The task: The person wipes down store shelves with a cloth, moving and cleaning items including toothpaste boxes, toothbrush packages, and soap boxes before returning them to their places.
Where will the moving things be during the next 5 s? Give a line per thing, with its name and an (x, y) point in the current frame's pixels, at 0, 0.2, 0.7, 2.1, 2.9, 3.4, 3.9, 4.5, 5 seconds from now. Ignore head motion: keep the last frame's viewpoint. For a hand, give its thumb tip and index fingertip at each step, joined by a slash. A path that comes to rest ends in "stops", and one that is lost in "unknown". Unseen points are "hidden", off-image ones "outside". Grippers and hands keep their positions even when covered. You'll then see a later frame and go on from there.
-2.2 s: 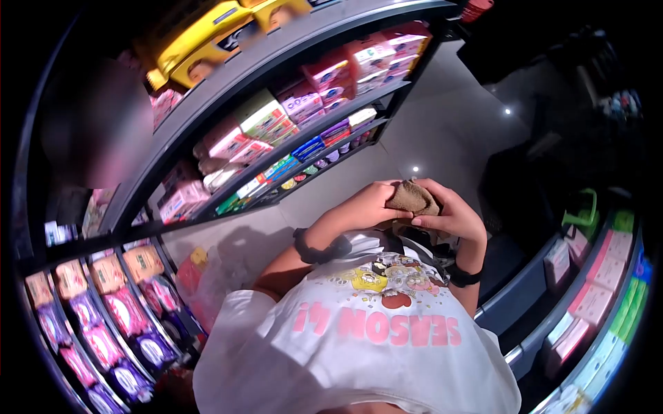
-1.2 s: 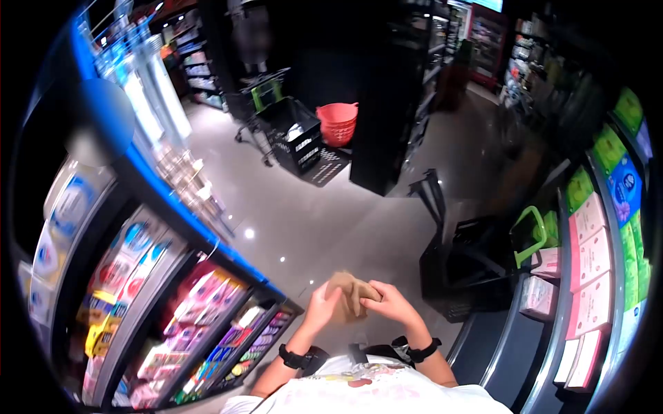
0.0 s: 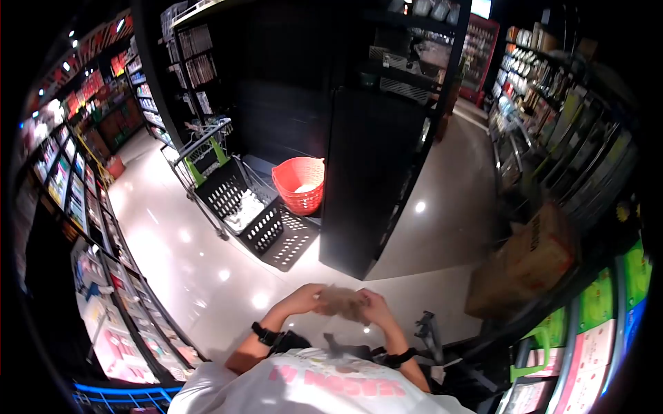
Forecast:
brown cleaning cloth: (340, 303) (351, 265) (372, 201) (440, 276) (396, 274) (351, 195) (405, 111) (397, 113) (366, 167)
left hand: (329, 301)/(331, 292) (340, 260)/(344, 256) (362, 193)/(365, 190) (430, 266)/(434, 266) (392, 260)/(396, 262) (341, 186)/(343, 182) (397, 115)/(399, 108) (389, 112)/(390, 102) (361, 166)/(363, 157)
right hand: (358, 302)/(353, 295) (363, 276)/(364, 270) (385, 214)/(386, 208) (457, 292)/(458, 281) (397, 295)/(398, 290) (360, 204)/(364, 201) (411, 118)/(421, 109) (402, 120)/(407, 111) (365, 174)/(368, 167)

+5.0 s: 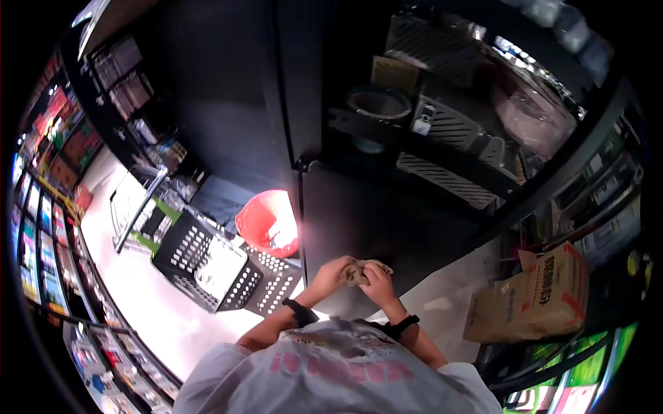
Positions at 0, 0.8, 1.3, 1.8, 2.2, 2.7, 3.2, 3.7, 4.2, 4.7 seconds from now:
brown cleaning cloth: (359, 272) (330, 261) (382, 270) (388, 278) (338, 316) (247, 328) (209, 321) (167, 280) (117, 242) (141, 212)
left hand: (354, 273)/(355, 258) (324, 257)/(318, 250) (373, 262)/(376, 251) (363, 278)/(370, 261) (323, 316)/(320, 314) (237, 334)/(235, 329) (204, 326)/(203, 316) (162, 288)/(161, 278) (118, 259)/(114, 247) (124, 249)/(123, 242)
right hand: (359, 277)/(363, 268) (341, 273)/(339, 264) (385, 270)/(391, 260) (396, 285)/(398, 277) (350, 317)/(348, 311) (258, 331)/(252, 325) (218, 324)/(211, 315) (173, 282)/(169, 274) (119, 244)/(115, 239) (141, 214)/(141, 207)

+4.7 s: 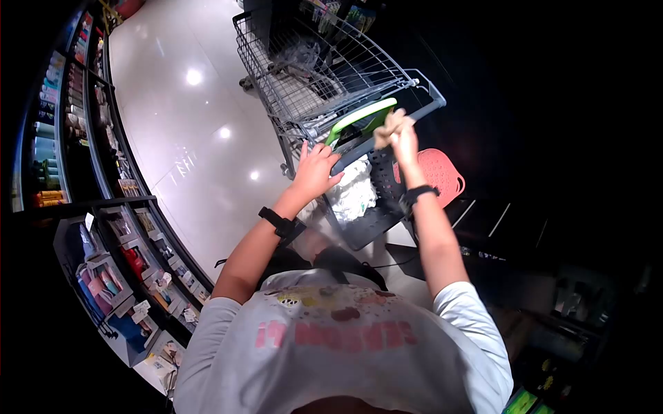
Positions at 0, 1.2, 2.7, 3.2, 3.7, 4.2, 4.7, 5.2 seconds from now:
brown cleaning cloth: (390, 128) (384, 117) (162, 42) outside outside outside outside outside
left hand: (341, 173)/(338, 154) (333, 181)/(326, 159) (153, 57)/(153, 52) outside outside outside outside outside
right hand: (391, 131)/(394, 121) (395, 117)/(400, 114) (173, 30)/(176, 33) outside outside outside outside outside

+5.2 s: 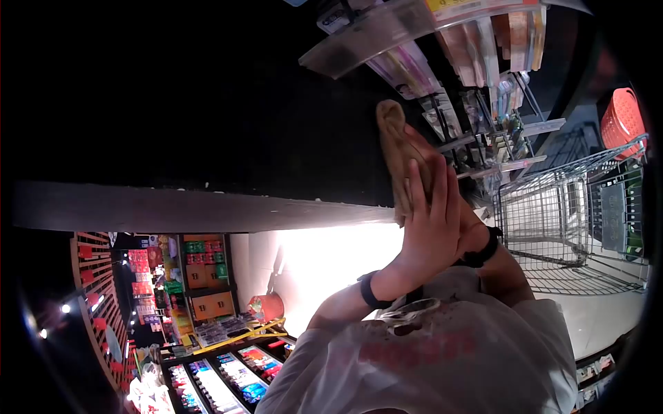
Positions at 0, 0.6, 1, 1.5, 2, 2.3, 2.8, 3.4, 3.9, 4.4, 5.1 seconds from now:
brown cleaning cloth: (400, 150) (389, 124) (394, 117) (386, 102) (359, 122) (381, 181) (219, 152) (74, 70) (51, 83) (377, 192) (427, 185)
left hand: (474, 225)/(449, 172) (480, 185)/(456, 136) (473, 179)/(451, 142) (471, 153)/(443, 121) (461, 174)/(438, 136) (473, 246)/(461, 202) (365, 275)/(317, 189) (126, 103)/(69, 59) unknown
right hand: (423, 180)/(409, 143) (392, 157)/(385, 104) (413, 142)/(392, 88) (401, 140)/(383, 75) (411, 161)/(395, 98) (376, 200)/(354, 154) (276, 225)/(229, 162) (93, 115)/(89, 87) (67, 82)/(73, 73) (398, 217)/(389, 187) (428, 187)/(421, 175)

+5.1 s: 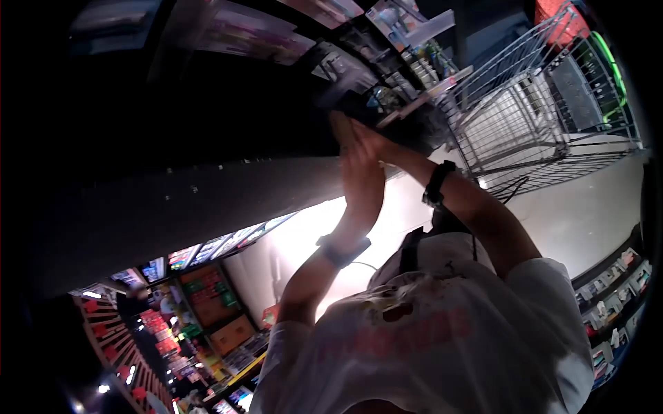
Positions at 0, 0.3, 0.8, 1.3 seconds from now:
brown cleaning cloth: (342, 130) (348, 124) (329, 125) (352, 119)
left hand: (377, 164)/(362, 134) (377, 156)/(363, 119) (387, 161)/(358, 117) (390, 152)/(371, 113)
right hand: (348, 133)/(337, 125) (353, 128)/(343, 116) (344, 144)/(335, 125) (354, 126)/(346, 111)

